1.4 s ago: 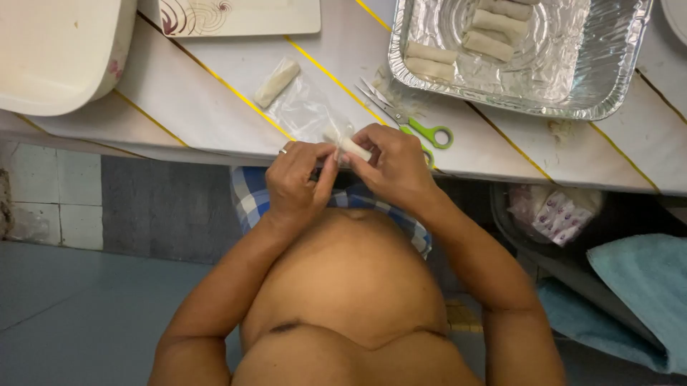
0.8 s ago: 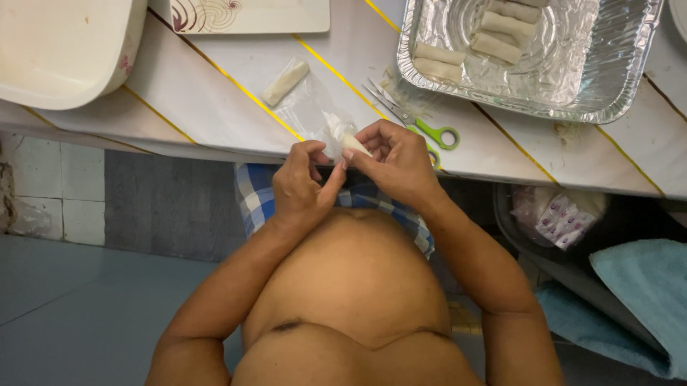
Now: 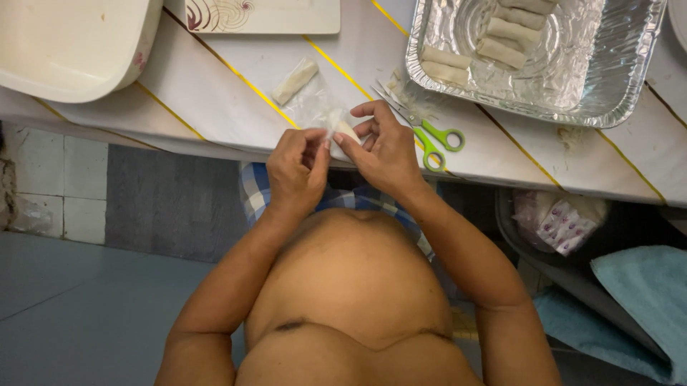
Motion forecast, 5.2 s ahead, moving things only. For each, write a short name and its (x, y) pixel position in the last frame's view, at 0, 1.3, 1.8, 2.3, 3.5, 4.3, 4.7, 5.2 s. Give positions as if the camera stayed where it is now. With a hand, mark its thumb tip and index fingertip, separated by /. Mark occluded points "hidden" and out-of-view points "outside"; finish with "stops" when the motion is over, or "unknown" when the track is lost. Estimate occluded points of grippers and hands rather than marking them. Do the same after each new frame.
uncooked spring roll: (345, 130) (382, 128) (459, 9) (446, 22) stops
uncooked spring roll: (295, 81) (295, 81) (295, 81) (295, 81) (295, 81) (295, 81) (303, 90) (310, 92)
left hand: (327, 141)/(323, 134) (318, 129)/(317, 124) (324, 136)/(322, 136) (318, 142)/(316, 140) (324, 120)/(322, 120) (316, 118)/(308, 115) (308, 127)/(301, 116) (302, 107)/(302, 106)
right hand: (341, 137)/(356, 115) (395, 144)/(391, 122) (458, 19)/(473, 15) (392, 90)/(409, 69) (342, 119)/(343, 113) (338, 120)/(341, 113) (341, 116)/(341, 107) (335, 118)/(330, 108)

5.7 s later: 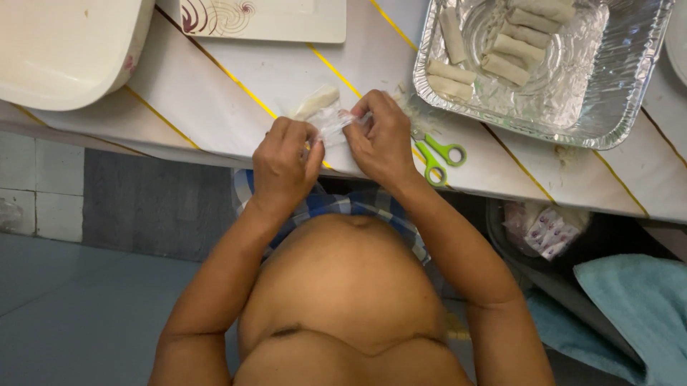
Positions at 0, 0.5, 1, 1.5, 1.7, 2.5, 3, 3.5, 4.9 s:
clear plastic bag: (326, 118) (328, 118) (328, 122) (340, 124) (342, 123) (344, 122) (345, 122) (348, 124) (342, 130)
uncooked spring roll: (452, 35) (452, 35) (452, 35) (452, 35) (452, 35) (461, 27) (488, 30) (384, 158) (354, 139)
left hand: (317, 137)/(312, 138) (309, 134)/(314, 128) (325, 148)/(321, 145) (326, 145)/(320, 144) (326, 144)/(324, 148) (331, 145)/(327, 151) (334, 146)/(328, 149) (342, 144)/(332, 150) (350, 164)/(347, 163)
right hand: (344, 114)/(356, 118) (354, 122)/(351, 116) (345, 119)/(354, 117) (362, 159)/(383, 128) (455, 79)/(476, 66) (461, 39)/(469, 29) (487, 43)/(502, 27) (391, 172)/(398, 152) (361, 154)/(373, 145)

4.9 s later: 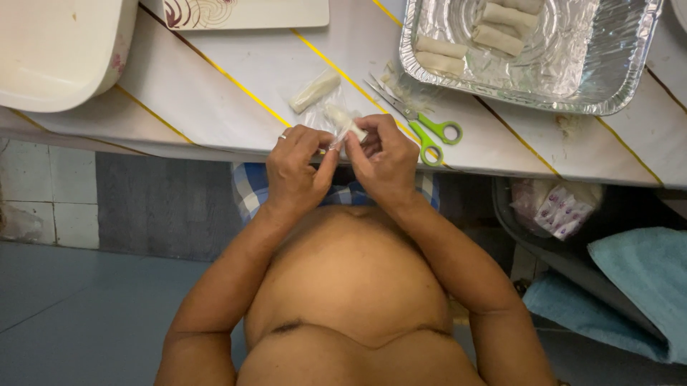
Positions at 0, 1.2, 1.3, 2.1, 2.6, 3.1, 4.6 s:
clear plastic bag: (326, 109) (328, 113) (327, 112) (337, 126) (335, 130) (329, 125) (327, 134)
uncooked spring roll: (343, 121) (346, 128) (346, 129) (331, 126) (334, 129) (332, 119) (335, 136)
left hand: (338, 144)/(334, 143) (340, 159)/(336, 156) (342, 159)/(336, 157) (346, 174)/(344, 172) (324, 104)/(313, 64) (298, 100)/(300, 78) (332, 183)/(330, 181)
right hand: (349, 134)/(360, 124) (355, 159)/(363, 119) (359, 155)/(363, 118) (326, 146)/(343, 116) (327, 155)/(343, 121) (325, 149)/(349, 137) (349, 163)/(360, 162)

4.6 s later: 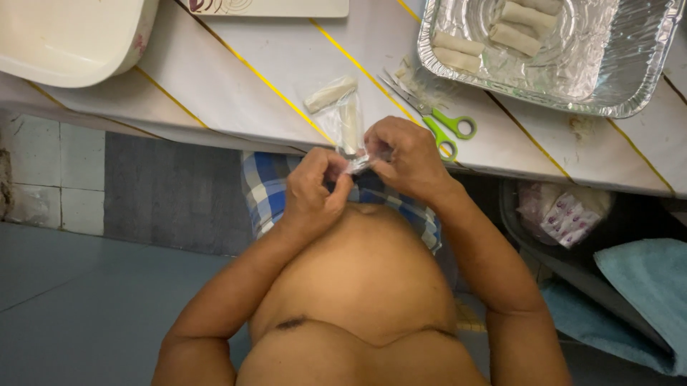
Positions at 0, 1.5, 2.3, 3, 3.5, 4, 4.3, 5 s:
clear plastic bag: (342, 122) (344, 127) (347, 126) (347, 134) (353, 129) (374, 125) (390, 122) (345, 119)
uncooked spring roll: (350, 124) (344, 129) (351, 108) (348, 117) (354, 113) (365, 117) (375, 111) (330, 98)
uncooked spring roll: (330, 94) (337, 103) (334, 102) (333, 108) (343, 104) (355, 100) (363, 108) (319, 97)
left hand: (344, 171)/(343, 169) (339, 161)/(338, 123) (347, 182)/(348, 179) (353, 187)/(352, 185) (366, 190)/(364, 190) (356, 108)/(345, 69) (364, 106)/(360, 80) (330, 114)/(326, 95)
right hand: (362, 153)/(374, 152) (354, 147)/(352, 119) (340, 139)/(359, 117) (338, 143)/(363, 121) (345, 132)/(365, 120) (382, 126)/(389, 126) (395, 112)/(408, 104) (346, 110)/(356, 119)

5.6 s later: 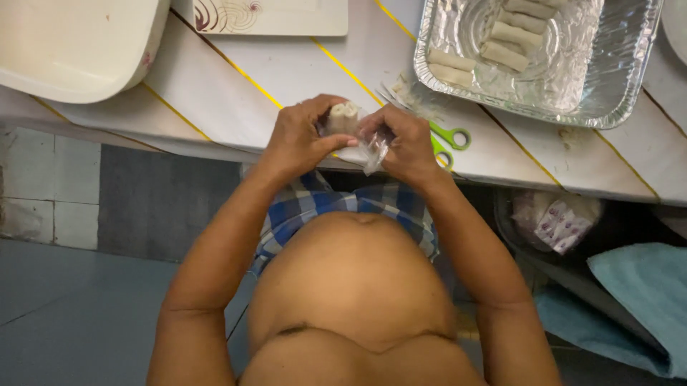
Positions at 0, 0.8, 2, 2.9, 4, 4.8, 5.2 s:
clear plastic bag: (359, 137) (354, 136) (340, 135) (351, 144) (368, 153) (364, 144) (358, 146)
uncooked spring roll: (350, 117) (346, 126) (336, 127) (345, 129) (360, 141) (357, 140) (354, 141)
uncooked spring roll: (337, 117) (333, 115) (322, 119) (338, 118) (353, 128) (339, 127) (341, 133)
left hand: (358, 141)/(348, 106) (349, 112)/(347, 104) (364, 179)/(365, 175) (341, 112)/(326, 90) (347, 138)/(347, 100) (335, 138)/(331, 104) (337, 139)/(335, 106)
right hand: (357, 133)/(365, 137) (352, 150)/(368, 147) (349, 142)/(359, 136) (329, 156)/(367, 122) (349, 161)/(382, 118) (384, 136)/(382, 135) (364, 157)/(372, 158)

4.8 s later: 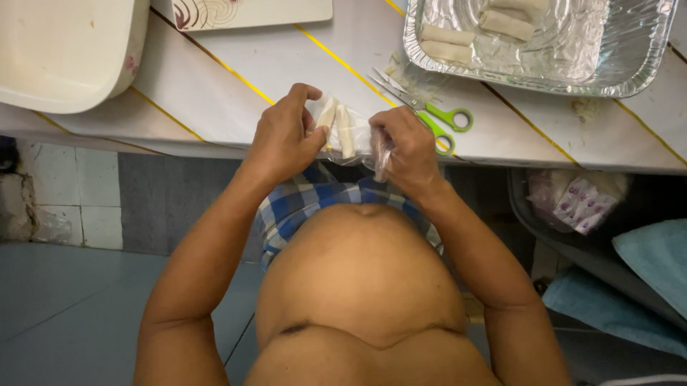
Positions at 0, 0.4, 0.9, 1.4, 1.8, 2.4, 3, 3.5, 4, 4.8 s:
clear plastic bag: (353, 135) (347, 138) (344, 132) (353, 127) (355, 143) (348, 152) (351, 147) (350, 146) (347, 147) (336, 132)
uncooked spring roll: (346, 132) (342, 133) (337, 123) (341, 121) (337, 139) (336, 143) (328, 128) (337, 134) (327, 132) (318, 126)
uncooked spring roll: (325, 119) (328, 125) (322, 118) (326, 125) (321, 143) (320, 143) (312, 127) (320, 130) (310, 135) (300, 127)
left hand: (323, 131)/(316, 96) (325, 132)/(320, 98) (312, 114)/(313, 92) (316, 134)/(314, 104) (334, 145)/(348, 123) (320, 126)/(343, 124) (337, 139)/(338, 122) (320, 136)/(339, 127) (341, 145)/(339, 140) (311, 129)/(326, 114)
right hand: (374, 125)/(372, 124) (354, 149)/(362, 149) (342, 138)/(369, 137) (354, 112)/(372, 115) (352, 128)/(369, 119) (349, 160)/(365, 147) (363, 146)/(379, 125) (345, 157)/(366, 123) (361, 154)/(373, 131) (344, 164)/(350, 140)

